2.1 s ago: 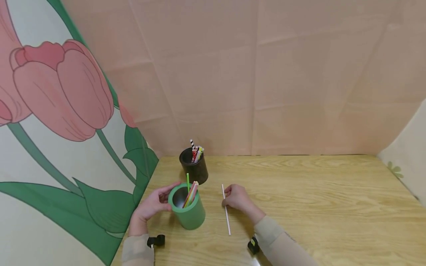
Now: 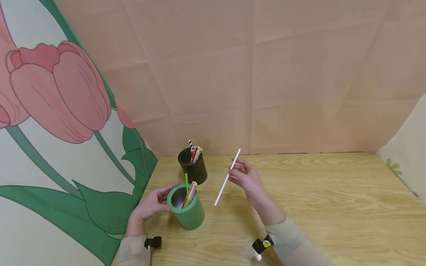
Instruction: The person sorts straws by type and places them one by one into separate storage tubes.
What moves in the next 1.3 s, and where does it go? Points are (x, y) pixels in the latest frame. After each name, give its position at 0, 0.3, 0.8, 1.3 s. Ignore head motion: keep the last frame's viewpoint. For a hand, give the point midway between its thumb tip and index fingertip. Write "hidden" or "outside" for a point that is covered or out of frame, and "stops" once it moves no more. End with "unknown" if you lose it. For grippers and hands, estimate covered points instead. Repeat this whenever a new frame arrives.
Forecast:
plain white straw: (228, 177) (221, 173) (215, 173) (201, 175)
right hand: (238, 166) (233, 163) (226, 163) (209, 169)

